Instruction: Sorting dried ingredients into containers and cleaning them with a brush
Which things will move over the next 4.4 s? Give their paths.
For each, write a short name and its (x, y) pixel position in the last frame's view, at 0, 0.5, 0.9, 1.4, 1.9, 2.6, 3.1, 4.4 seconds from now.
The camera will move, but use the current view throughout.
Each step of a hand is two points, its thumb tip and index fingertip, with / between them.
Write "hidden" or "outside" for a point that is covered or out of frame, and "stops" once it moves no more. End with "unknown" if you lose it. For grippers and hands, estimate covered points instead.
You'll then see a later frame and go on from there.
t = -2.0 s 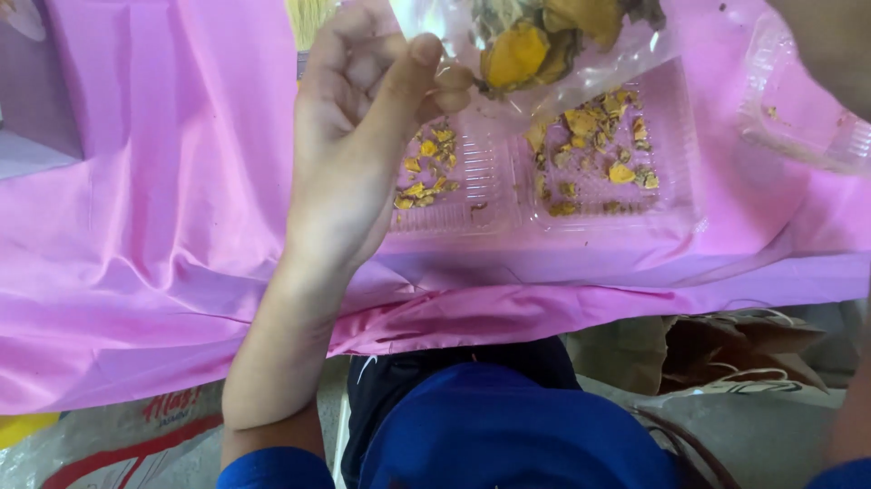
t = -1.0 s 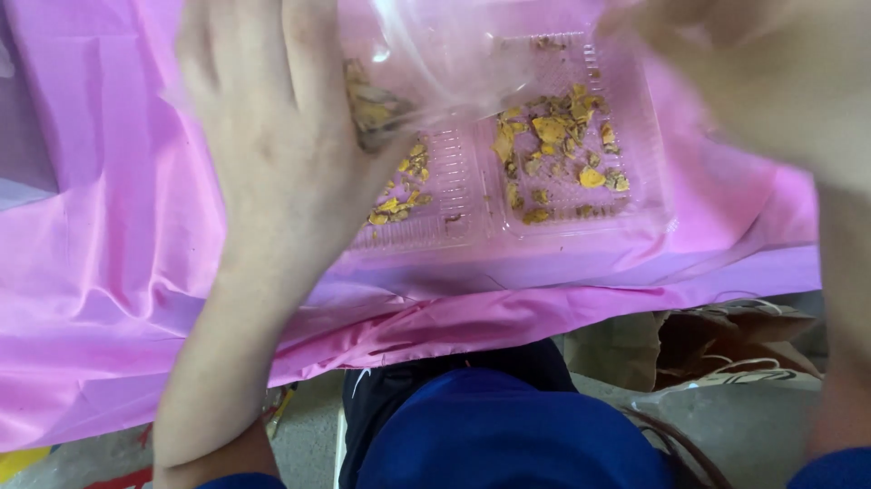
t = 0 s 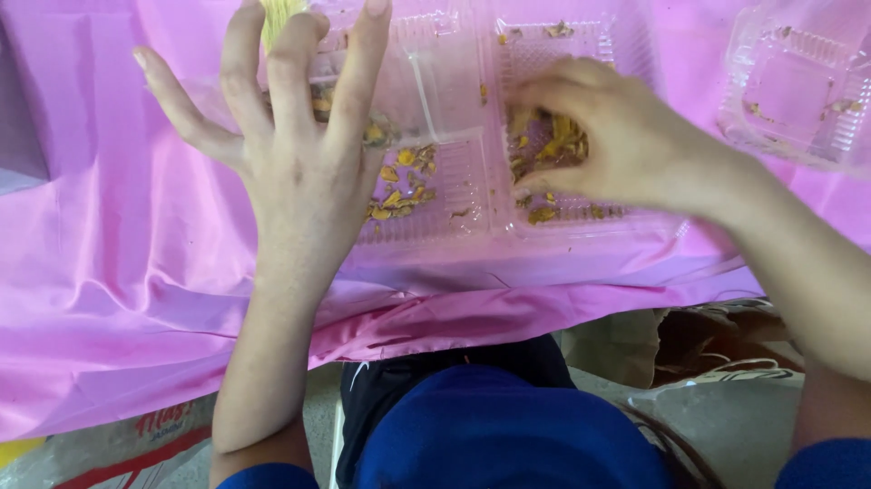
clear zip bag of dried slices: (365, 102) (377, 102) (379, 105) (374, 108) (375, 109) (375, 108) (378, 112) (393, 74)
handful of dried yellow pieces: (551, 143) (554, 169) (562, 173) (559, 183) (559, 183) (559, 181) (563, 184) (585, 146)
left hand: (306, 101)/(371, 2) (317, 103)/(363, 2) (291, 112)/(374, 8) (278, 116)/(379, 7) (300, 88)/(386, 16) (288, 107)/(383, 15) (295, 104)/(392, 22) (410, 98)/outside
right hand: (520, 196)/(503, 108) (588, 186)/(570, 152) (587, 221)/(564, 132) (642, 197)/(599, 126) (646, 209)/(619, 172) (623, 184)/(612, 187) (617, 222)/(570, 140) (585, 181)/(558, 153)

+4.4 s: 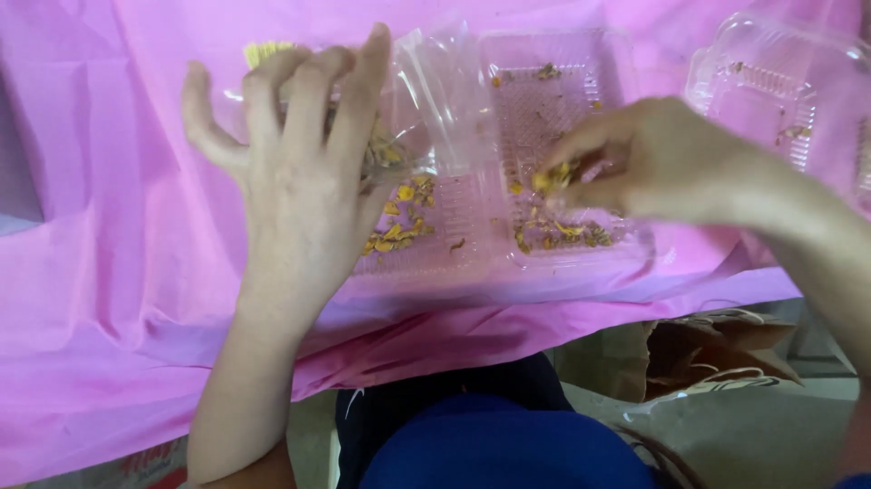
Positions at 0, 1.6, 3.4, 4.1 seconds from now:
clear zip bag of dried slices: (381, 115) (305, 66) (454, 89) (490, 164)
left hand: (397, 136)/(375, 36) (391, 86)/(219, 44) (503, 135)/outside (477, 55)/(468, 43)
right hand: (562, 206)/(537, 181) (631, 128)/(591, 101) outside/(500, 8) (555, 58)/(567, 42)

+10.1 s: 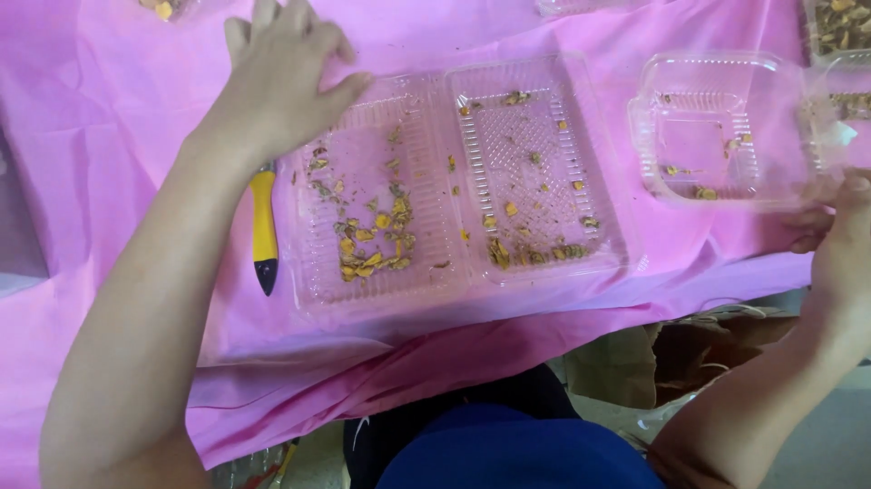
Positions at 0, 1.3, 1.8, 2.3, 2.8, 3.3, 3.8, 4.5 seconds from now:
rectangular clear clamshell with crumbs: (456, 183) (452, 186) (461, 192) (470, 189) (451, 182) (451, 182) (468, 176) (503, 201)
rounded clear clamshell with crumbs: (783, 129) hidden hidden (722, 222) (470, 167) (470, 167) (478, 165) (513, 182)
left hand: (368, 76)/(346, 60) (404, 74)/(437, 35) (353, 88)/(383, 86) (364, 76)/(398, 74) (323, 81)/(331, 61) (286, 261)/(251, 202) (292, 258)/(274, 214) (347, 280)/(318, 214)

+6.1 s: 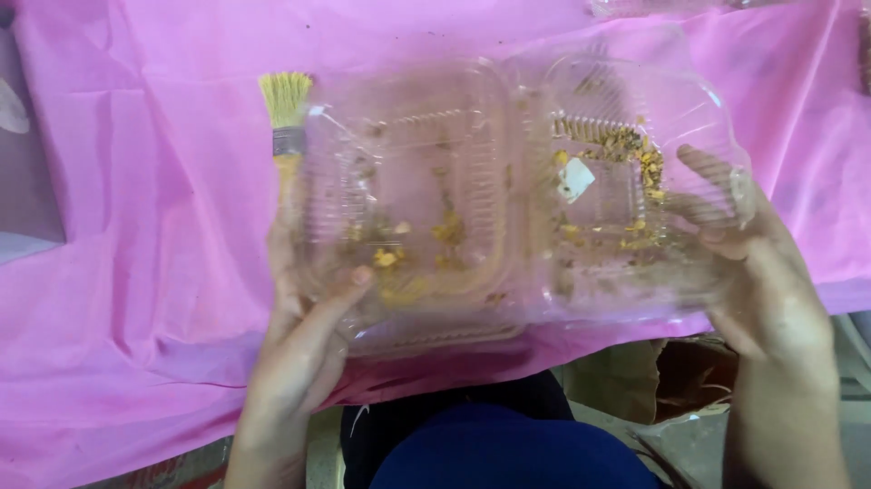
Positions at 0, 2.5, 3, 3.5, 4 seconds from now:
rectangular clear clamshell with crumbs: (524, 211) hidden (807, 182) (787, 194) (773, 169)
rounded clear clamshell with crumbs: (524, 179) hidden (839, 167) (815, 172) (796, 173)
left hand: (372, 276)/(293, 174) (650, 125)/(604, 125) (682, 144)/(643, 150) (637, 191)/(624, 194) outside

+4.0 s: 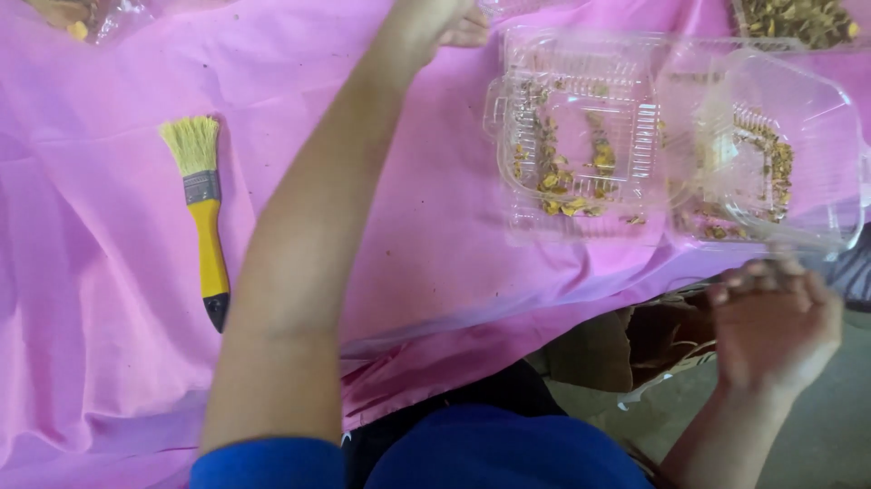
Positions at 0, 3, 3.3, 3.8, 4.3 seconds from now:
rectangular clear clamshell with crumbs: (667, 143) (692, 166) (702, 174) (699, 193) (690, 170)
rounded clear clamshell with crumbs: (687, 143) (719, 176) (728, 185) (721, 210) (704, 184)
left hand: outside (184, 360)/(206, 381) (312, 372)/(270, 350) (428, 352)/(443, 335) (426, 349)/(440, 335)
right hand: (806, 268)/(780, 254) (846, 261)/(828, 198) (857, 266)/(829, 229) (862, 304)/(840, 205) (770, 274)/(767, 250)

